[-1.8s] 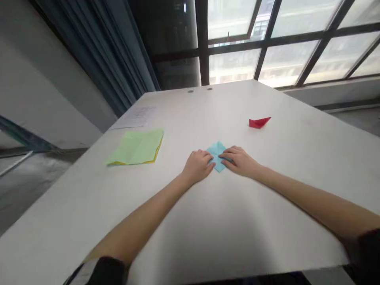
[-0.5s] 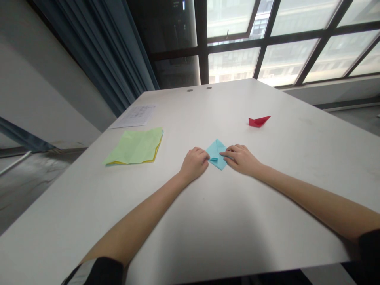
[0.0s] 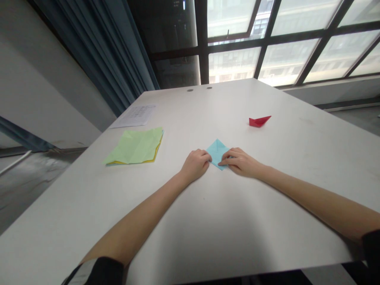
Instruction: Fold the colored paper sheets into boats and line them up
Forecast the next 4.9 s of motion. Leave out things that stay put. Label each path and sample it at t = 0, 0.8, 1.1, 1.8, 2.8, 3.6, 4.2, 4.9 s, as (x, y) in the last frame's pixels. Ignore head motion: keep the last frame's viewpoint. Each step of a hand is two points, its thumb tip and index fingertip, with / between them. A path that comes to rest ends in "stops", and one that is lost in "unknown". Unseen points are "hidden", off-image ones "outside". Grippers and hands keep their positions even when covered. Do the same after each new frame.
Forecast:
light blue origami paper: (217, 154) (214, 149) (214, 144) (218, 144) (217, 154) (217, 156) stops
left hand: (206, 162)/(211, 163) (207, 154)/(204, 151) (208, 152)/(202, 147) (200, 150)/(200, 145) (205, 156)/(205, 150) (200, 156)/(207, 155) (212, 159)/(216, 157) (207, 156)/(205, 152)
right hand: (228, 164)/(219, 166) (222, 169)/(217, 163) (222, 155)/(226, 146) (232, 149)/(227, 148) (228, 153)/(228, 148) (234, 153)/(226, 153) (225, 159)/(219, 153) (226, 159)/(221, 154)

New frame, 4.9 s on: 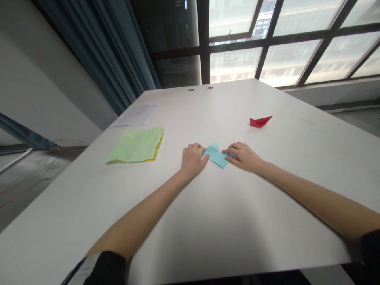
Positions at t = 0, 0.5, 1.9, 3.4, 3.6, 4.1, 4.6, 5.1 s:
light blue origami paper: (218, 156) (220, 159) (213, 140) (213, 152) (217, 157) stops
left hand: (208, 155)/(206, 151) (207, 159)/(214, 160) (217, 154)/(210, 153) (215, 155)/(211, 145) (213, 158)/(213, 147) (213, 159)/(213, 149) (212, 160)/(216, 152) (211, 156)/(214, 148)
right hand: (227, 158)/(222, 153) (227, 159)/(222, 153) (223, 158)/(216, 156) (220, 162)/(216, 151) (223, 157)/(218, 148) (224, 155)/(217, 145) (224, 153)/(215, 145) (221, 152)/(218, 146)

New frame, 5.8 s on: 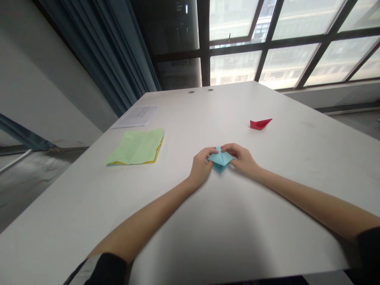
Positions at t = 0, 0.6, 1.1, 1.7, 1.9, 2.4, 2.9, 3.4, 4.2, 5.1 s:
left hand: (212, 159)/(219, 153) (218, 170)/(221, 161) (216, 165)/(220, 156) (216, 167)/(217, 155) (216, 170)/(215, 160) (216, 163)/(216, 163) (214, 160)/(219, 158) (208, 163)/(217, 157) (209, 152)/(209, 151) (210, 160)/(213, 158)
right hand: (223, 158)/(222, 151) (231, 170)/(223, 161) (226, 166)/(220, 161) (227, 164)/(223, 161) (228, 167)/(223, 160) (227, 161)/(224, 160) (227, 157)/(220, 156) (226, 157)/(219, 156) (229, 154)/(225, 148) (230, 159)/(225, 157)

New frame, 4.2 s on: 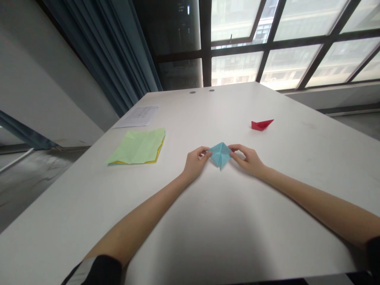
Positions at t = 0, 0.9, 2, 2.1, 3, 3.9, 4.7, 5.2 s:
light blue origami paper: (220, 155) (221, 161) (226, 164) (226, 164) (224, 164) (225, 157) (224, 156) (223, 152)
left hand: (212, 152)/(212, 151) (213, 161)/(215, 159) (224, 169)/(226, 166) (224, 169)/(226, 168) (225, 169)/(214, 165) (225, 155)/(219, 158) (218, 157)/(221, 153) (224, 161)/(224, 154)
right hand: (232, 155)/(227, 149) (232, 160)/(227, 157) (228, 163)/(226, 161) (228, 163)/(224, 160) (228, 163)/(224, 158) (225, 163)/(227, 160) (230, 155)/(225, 151) (228, 154)/(229, 151)

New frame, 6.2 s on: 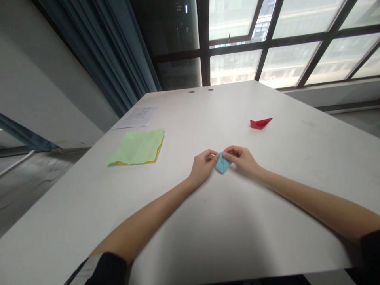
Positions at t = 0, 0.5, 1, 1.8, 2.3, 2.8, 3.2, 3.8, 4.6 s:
light blue origami paper: (223, 162) (221, 164) (220, 166) (220, 153) (220, 156) (225, 155) (226, 158) (227, 160) (217, 153)
left hand: (220, 156)/(219, 157) (219, 155)/(219, 157) (214, 151)/(214, 152) (219, 154)/(215, 150) (219, 155)/(211, 151) (223, 159)/(216, 154) (224, 160)/(218, 155) (225, 161)/(223, 162) (215, 150)/(212, 153)
right hand: (223, 155)/(223, 155) (223, 155)/(223, 156) (225, 162)/(224, 163) (225, 153)/(226, 155) (224, 154)/(222, 150) (224, 152)/(224, 151) (223, 155)/(224, 155) (227, 149)/(230, 153) (223, 156)/(224, 154)

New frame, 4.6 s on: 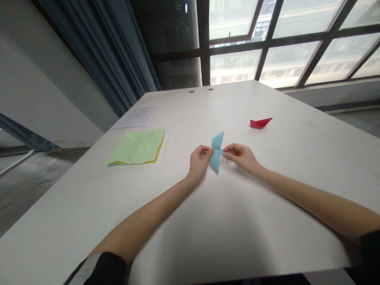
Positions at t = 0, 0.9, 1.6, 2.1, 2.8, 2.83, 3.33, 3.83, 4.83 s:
light blue origami paper: (217, 152) (223, 158) (223, 162) (224, 163) (224, 163) (224, 164) (226, 162) (236, 151) (256, 129)
left hand: (214, 149)/(211, 152) (217, 156)/(218, 156) (222, 165)/(221, 159) (223, 166)/(221, 159) (224, 167)/(220, 159) (224, 167)/(221, 159) (225, 167)/(219, 155) (226, 173)/(217, 154) (225, 173)/(215, 154)
right hand: (223, 155)/(223, 153) (230, 158)/(226, 158) (227, 164)/(222, 158) (227, 164)/(221, 158) (228, 164)/(225, 162) (228, 163)/(225, 162) (229, 159)/(229, 160) unknown

